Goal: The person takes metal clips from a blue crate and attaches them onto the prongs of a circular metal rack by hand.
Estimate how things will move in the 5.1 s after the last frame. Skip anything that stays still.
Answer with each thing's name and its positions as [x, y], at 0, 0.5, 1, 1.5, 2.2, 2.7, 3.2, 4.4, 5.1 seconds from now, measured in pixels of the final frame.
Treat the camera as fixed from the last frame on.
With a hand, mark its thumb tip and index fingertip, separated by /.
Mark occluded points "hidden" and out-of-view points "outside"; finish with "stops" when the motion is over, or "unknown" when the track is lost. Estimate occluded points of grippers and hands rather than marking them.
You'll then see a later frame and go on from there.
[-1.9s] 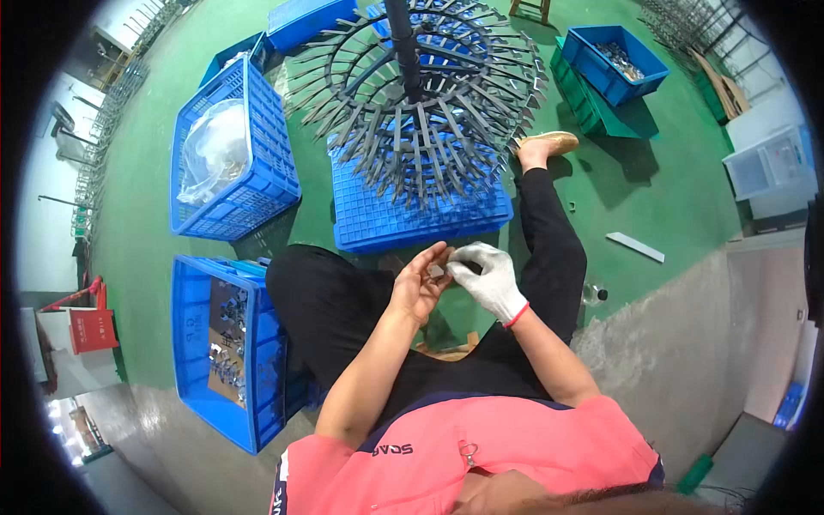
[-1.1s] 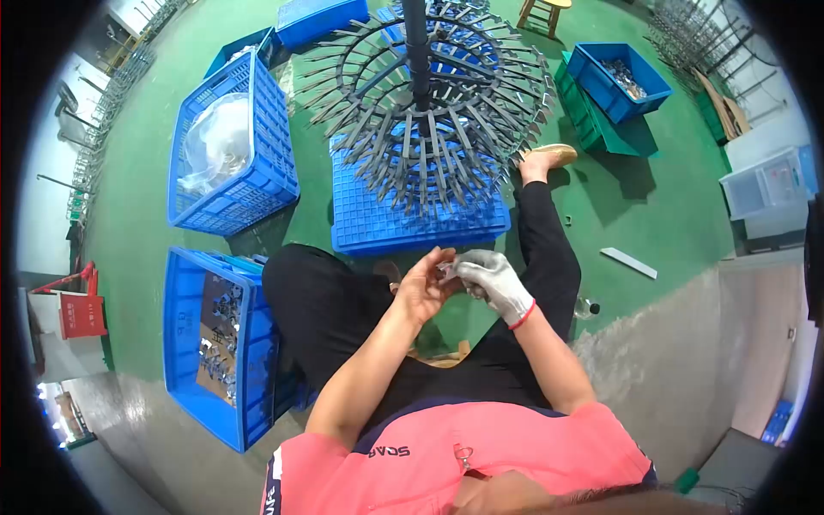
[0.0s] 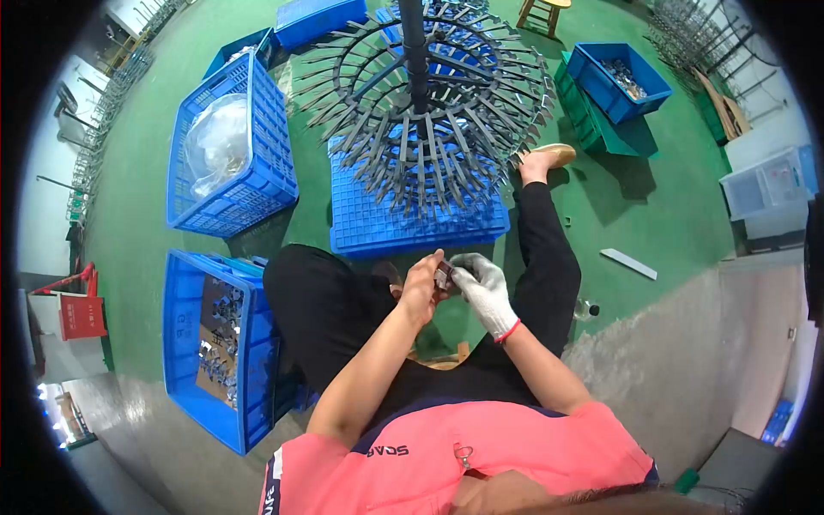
handful of metal clips: [440, 278] [432, 266] [433, 249] hidden hidden [423, 261] [430, 267] hidden hidden
small metal clip: [447, 265] [454, 246] [445, 233] [449, 222] [448, 220] hidden hidden hidden hidden
left hand: [438, 253]/[443, 260] [433, 238]/[441, 250] [440, 226]/[439, 231] [431, 212]/[437, 212] [434, 210]/[434, 212] [401, 229]/[435, 230] [428, 238]/[445, 237] [422, 207]/[422, 212] [422, 207]/[420, 212]
right hand: [457, 270]/[453, 265] [457, 255]/[455, 251] [452, 238]/[459, 238] [453, 223]/[459, 226] [453, 222]/[459, 224] [440, 257]/[443, 253] [440, 264]/[442, 262] [430, 232]/[438, 234] [431, 229]/[438, 229]

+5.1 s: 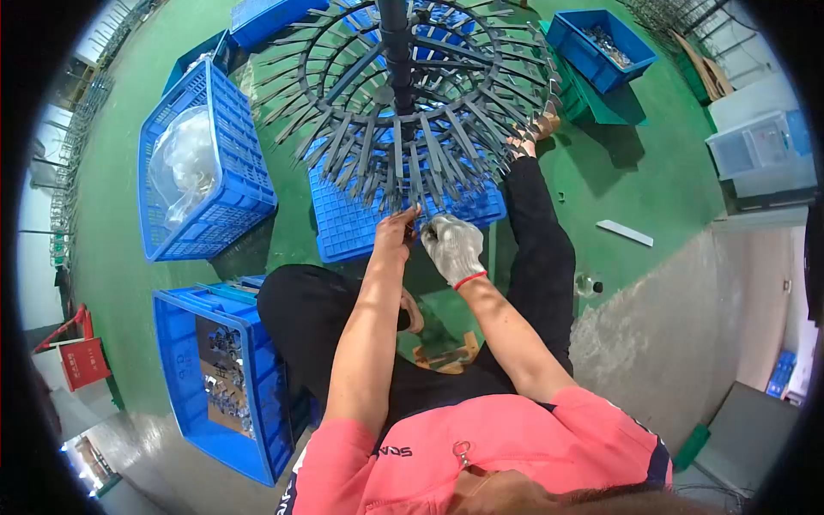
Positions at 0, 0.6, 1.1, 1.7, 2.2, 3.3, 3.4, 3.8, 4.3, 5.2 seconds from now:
small metal clip: hidden hidden hidden [499, 214] [492, 195] [488, 191] stops
left hand: [413, 205]/[412, 211] [391, 239]/[412, 238] [445, 248]/[456, 241] [467, 199]/[470, 194] [463, 180]/[459, 182] [465, 180]/[465, 182] [466, 179]/[467, 181] [466, 179]/[466, 181] stops
right hand: [427, 230]/[434, 229] [437, 257]/[443, 255] [468, 277]/[469, 274] [501, 221]/[508, 218] [497, 201]/[504, 197] [493, 198]/[498, 196] stops

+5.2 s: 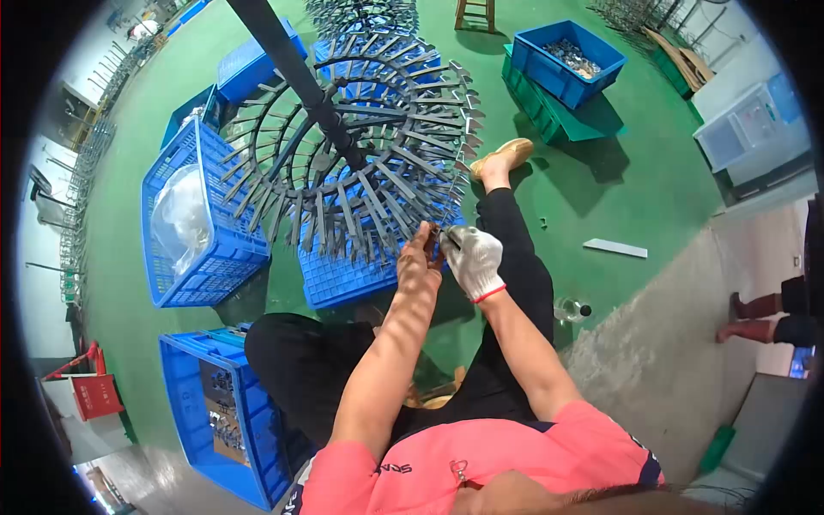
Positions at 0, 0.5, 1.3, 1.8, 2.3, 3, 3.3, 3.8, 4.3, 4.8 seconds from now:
handful of metal clips: hidden hidden hidden hidden hidden [216, 415] [210, 417] [196, 420] [405, 313] [413, 320]
left hand: [424, 224]/[420, 227] [426, 224]/[423, 226] [423, 224]/[425, 225] [190, 374]/[183, 367] [234, 375]/[219, 372] [198, 410]/[205, 395] [223, 403]/[227, 400] [170, 393]/[180, 391] [381, 288]/[396, 280] [399, 295]/[412, 293]
right hand: [445, 237]/[449, 237] [444, 237]/[448, 239] [442, 237]/[452, 239] [448, 247]/[452, 241] [411, 313]/[418, 306] [418, 321]/[423, 316] [424, 324]/[427, 317] [420, 331]/[423, 323] [443, 324]/[444, 313] [427, 312]/[430, 303]

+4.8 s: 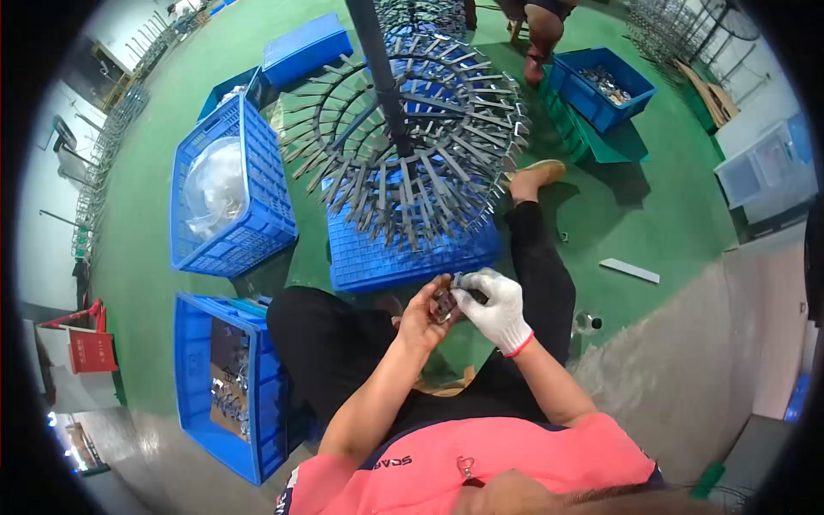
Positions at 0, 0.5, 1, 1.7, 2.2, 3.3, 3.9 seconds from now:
handful of metal clips: [442, 304] [439, 285] [441, 263] stops
small metal clip: [456, 281] [466, 266] [466, 245] [461, 240] stops
left hand: [432, 278]/[444, 278] [457, 269]/[455, 268] [444, 232]/[441, 235] stops
right hand: [460, 293]/[464, 285] [471, 273]/[476, 266] [468, 247]/[474, 250] [465, 242]/[470, 246] stops

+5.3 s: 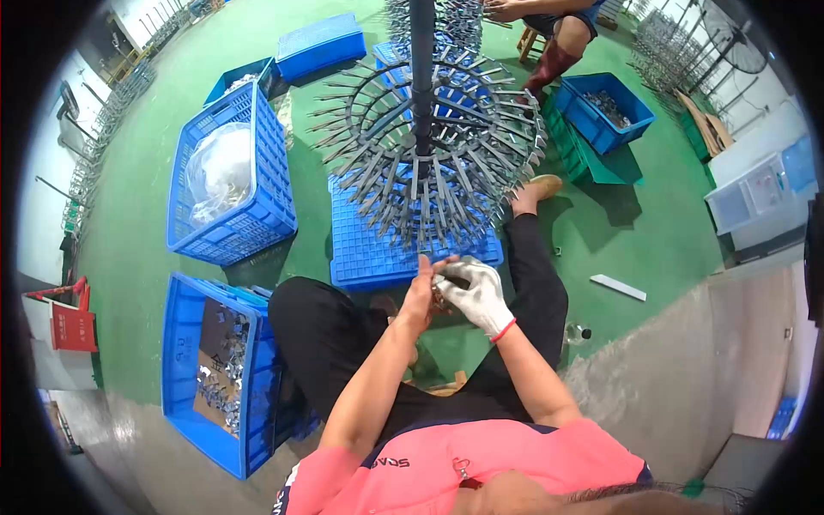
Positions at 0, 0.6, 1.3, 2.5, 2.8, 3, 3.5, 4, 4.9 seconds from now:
handful of metal clips: [438, 299] [429, 295] [425, 292] [427, 266] [428, 266] [427, 266] [429, 266] [412, 293] [398, 317]
small metal clip: hidden [442, 274] [444, 272] [447, 253] [447, 253] [446, 251] [447, 250] hidden hidden
left hand: [424, 255]/[453, 260] [425, 257]/[434, 270] [437, 267]/[437, 270] [438, 235]/[432, 237] [438, 237]/[430, 238] [437, 237]/[429, 238] [437, 237]/[430, 237] [417, 267]/[424, 268] [409, 287]/[417, 294]
right hand: [444, 283]/[445, 270] [451, 278]/[447, 269] [451, 275]/[456, 265] [452, 256]/[459, 260] [452, 256]/[456, 255] [449, 254]/[453, 254] [451, 253]/[457, 257] [447, 273]/[450, 267] [433, 300]/[428, 285]

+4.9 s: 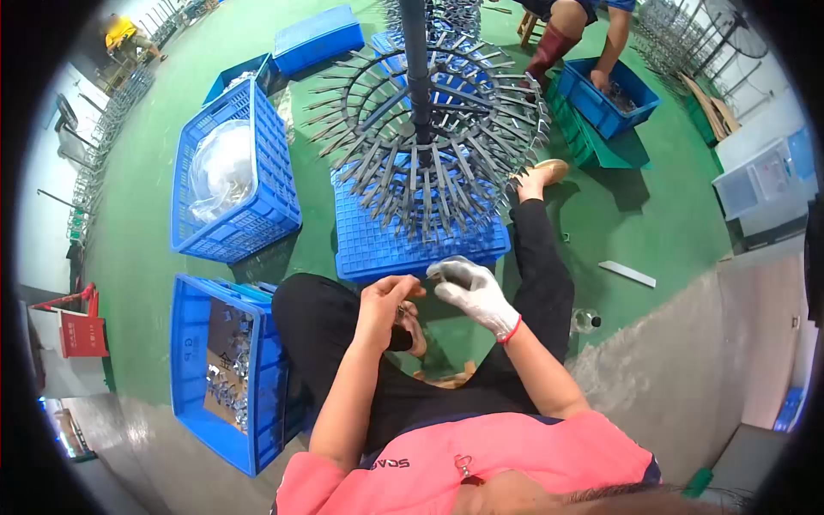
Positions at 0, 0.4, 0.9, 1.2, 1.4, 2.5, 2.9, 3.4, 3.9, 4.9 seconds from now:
handful of metal clips: [403, 310] [415, 293] [414, 260] [413, 258] [413, 256] [417, 251] [416, 251] [414, 250] [414, 250] [423, 288]
small metal clip: [434, 276] [432, 270] [430, 249] [430, 246] [430, 245] [429, 245] [428, 246] [429, 244] [429, 243] hidden
left hand: [413, 279]/[421, 286] [416, 253]/[425, 267] [420, 224]/[424, 232] [423, 225]/[421, 226] [424, 225]/[420, 226] [424, 220]/[423, 223] [426, 221]/[418, 225] [424, 220]/[421, 225] [424, 220]/[421, 225] [410, 253]/[433, 255]
right hand: [438, 292]/[432, 276] [438, 277]/[446, 268] [433, 253]/[442, 258] [433, 252]/[441, 256] [434, 251]/[442, 256] [430, 253]/[438, 250] [431, 253]/[438, 250] [429, 254]/[438, 251] [430, 251]/[437, 248] [452, 293]/[451, 283]

